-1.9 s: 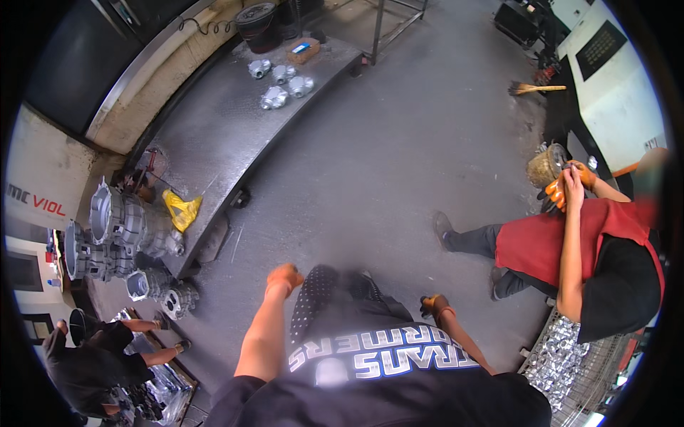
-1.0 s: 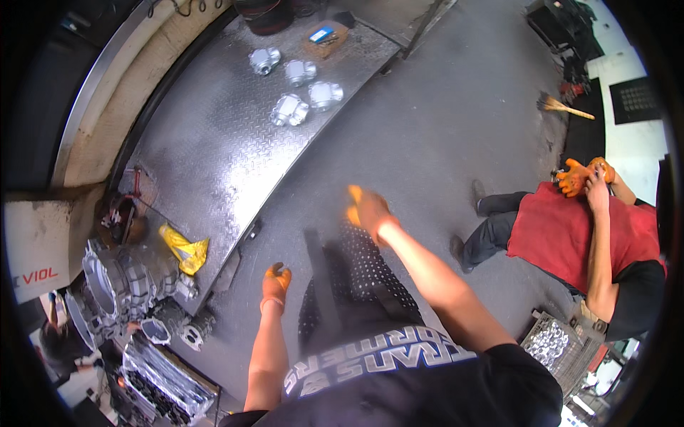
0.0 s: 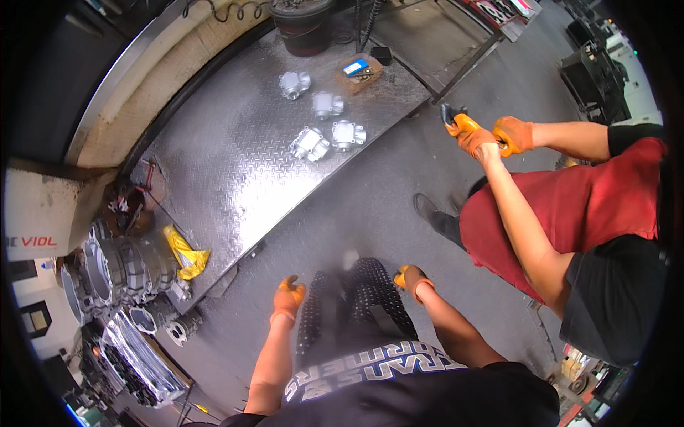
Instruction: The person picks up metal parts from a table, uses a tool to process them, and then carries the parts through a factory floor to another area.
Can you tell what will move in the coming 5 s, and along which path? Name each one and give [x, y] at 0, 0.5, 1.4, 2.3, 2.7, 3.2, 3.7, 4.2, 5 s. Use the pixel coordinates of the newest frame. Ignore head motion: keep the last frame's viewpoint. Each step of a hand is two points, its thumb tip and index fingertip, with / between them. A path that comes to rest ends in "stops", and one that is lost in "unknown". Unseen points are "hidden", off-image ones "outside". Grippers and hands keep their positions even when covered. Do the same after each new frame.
left hand: [301, 285]/[295, 278] [294, 302]/[289, 296] [281, 347]/[277, 341] [324, 389]/[317, 387] [302, 388]/[296, 387] [271, 391]/[269, 388] [254, 382]/[254, 378] [244, 382]/[245, 380] [232, 379]/[232, 376]
right hand: [398, 278]/[401, 276] [407, 279]/[412, 279] [428, 316]/[429, 310] [425, 295]/[425, 288] [418, 303]/[418, 295] [362, 349]/[368, 343] [332, 353]/[334, 346] [247, 354]/[251, 348] [197, 294]/[196, 284]

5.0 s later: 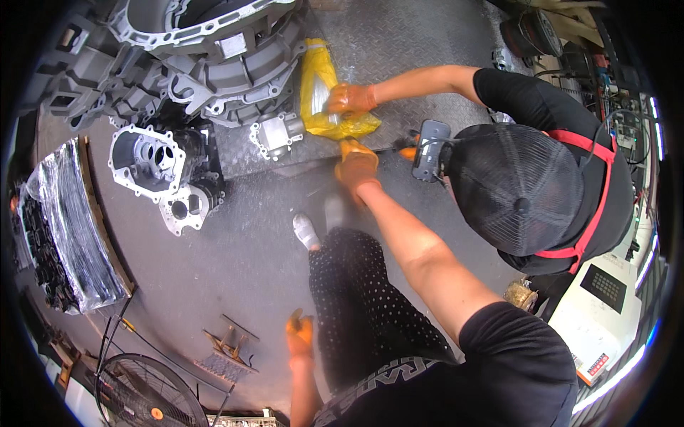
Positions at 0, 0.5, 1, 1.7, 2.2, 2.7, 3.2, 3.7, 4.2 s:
thin metal wire rods: hidden hidden hidden hidden [334, 115] [342, 155] [489, 117] [639, 246] hidden
left hand: [308, 320]/[303, 313] [306, 316]/[302, 309] [304, 314]/[300, 309] [301, 309]/[299, 302] [302, 304]/[300, 297] [318, 255]/[314, 245] [483, 191]/[474, 184] [578, 294]/[577, 288] [590, 381]/[588, 372]
right hand: [346, 160]/[343, 144] [317, 147]/[314, 133] [323, 121]/[328, 124] [319, 121]/[325, 121] [335, 129]/[338, 129] [351, 177]/[347, 173] [474, 244]/[462, 233] [620, 302]/[620, 283] unknown

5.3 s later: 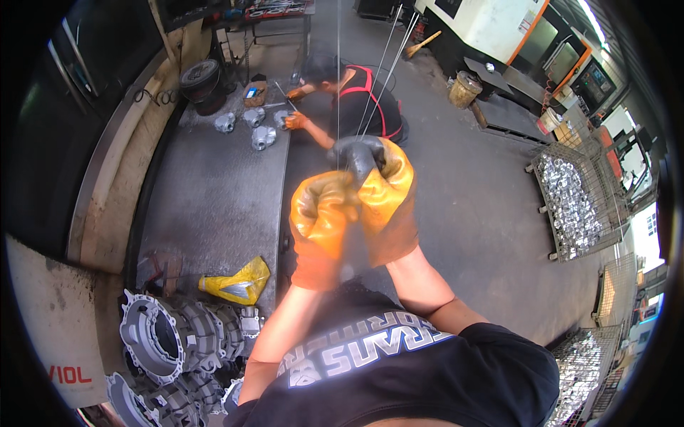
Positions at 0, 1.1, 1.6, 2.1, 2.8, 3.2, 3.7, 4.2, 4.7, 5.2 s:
small silver cast metal housing: [263, 138] [263, 138] [263, 138] [263, 138] [263, 138] [263, 138] [263, 139] [262, 157] [257, 169] [256, 169]
thin metal wire rods: [369, 105] [369, 85] [326, 84] [281, 85] hidden hidden [271, 128] [269, 147] [267, 162] [266, 162]
left hand: [338, 190]/[345, 186] [348, 156]/[351, 150] [330, 128]/[334, 129] [266, 152]/[268, 155] [230, 221]/[221, 231] [265, 147]/[271, 151] [251, 137]/[243, 142] [253, 156]/[249, 160] [246, 168]/[244, 171] [244, 169]/[244, 169]
right hand: [362, 153]/[352, 159] [364, 126]/[359, 127] [335, 108]/[332, 113] [280, 108]/[280, 113] [274, 168]/[269, 169] [278, 166]/[274, 165] [274, 133]/[274, 129] [272, 151]/[270, 153] [269, 163]/[265, 165] [268, 164]/[265, 167]

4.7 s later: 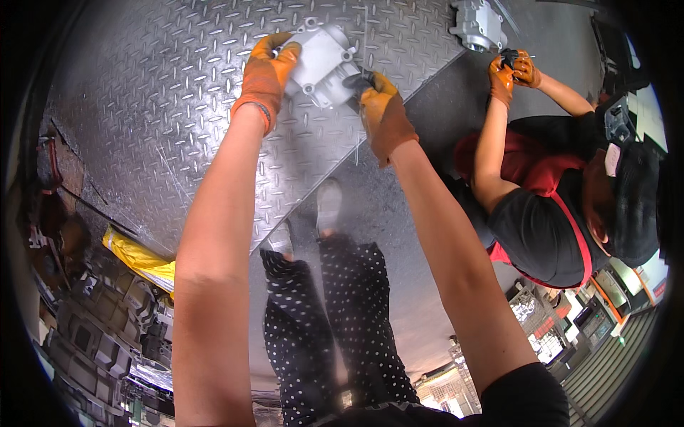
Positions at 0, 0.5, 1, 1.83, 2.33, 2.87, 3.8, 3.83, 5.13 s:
small silver cast metal housing: [324, 66] [321, 63] [325, 68] [306, 72] stops
thin metal wire rods: [361, 80] [358, 76] [367, 95] [362, 142] [352, 136] [352, 133] [325, 112] [323, 111] hidden
left hand: [296, 45]/[287, 41] [289, 39]/[290, 35] [293, 42]/[297, 36] [350, 140]/[348, 118] [349, 138]/[342, 115] [346, 134]/[337, 110] [323, 139]/[315, 120] [320, 140]/[312, 121] [332, 115]/[332, 119]
right hand: [365, 86]/[351, 79] [358, 87]/[346, 81] [370, 107]/[360, 97] [376, 160]/[370, 142] [365, 150]/[363, 143] [360, 143]/[360, 136] [349, 115]/[351, 112] [349, 113]/[350, 110] [372, 107]/[367, 101]

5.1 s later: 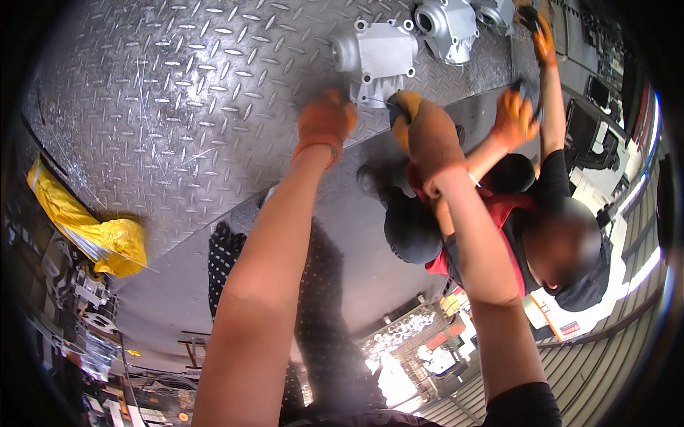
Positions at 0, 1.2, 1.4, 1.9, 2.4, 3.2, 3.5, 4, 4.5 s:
small silver cast metal housing: [377, 59] [377, 59] [377, 59] [360, 69] [349, 67] [338, 71] [343, 67] [339, 71] [341, 75]
left hand: [347, 102]/[340, 105] [316, 113]/[314, 106] [322, 116]/[309, 111] [330, 122]/[316, 123] [313, 114]/[306, 123] [291, 119]/[289, 116] [287, 104]/[290, 90] [290, 108]/[290, 97] [290, 109]/[295, 100]
right hand: [406, 116]/[401, 108] [374, 128]/[372, 122] [380, 130]/[377, 121] [386, 133]/[386, 127] [376, 126]/[366, 110] [350, 128]/[341, 120] [355, 127]/[348, 122] [350, 151]/[341, 139] [356, 131]/[354, 130]

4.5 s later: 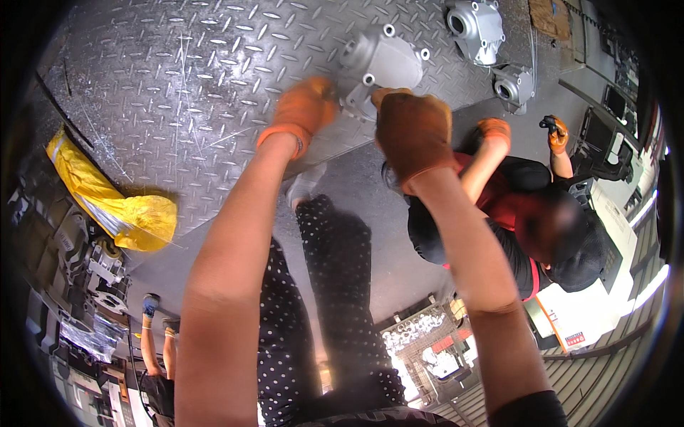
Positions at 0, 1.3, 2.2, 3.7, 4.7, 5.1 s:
small silver cast metal housing: [379, 66] [309, 24] [338, 10] [349, 92] stops
thin metal wire rods: hidden [353, 43] hidden [410, 116] [387, 54] [380, 64]
left hand: [326, 96]/[329, 89] [277, 42]/[297, 41] outside/[299, 5] [415, 134]/[411, 124] [369, 67]/[370, 50] [362, 58]/[370, 49]
right hand: [392, 118]/[389, 118] [398, 77]/[391, 66] [374, 53]/[352, 50] [410, 99]/[381, 88] [419, 68]/[400, 51] [399, 79]/[389, 72]

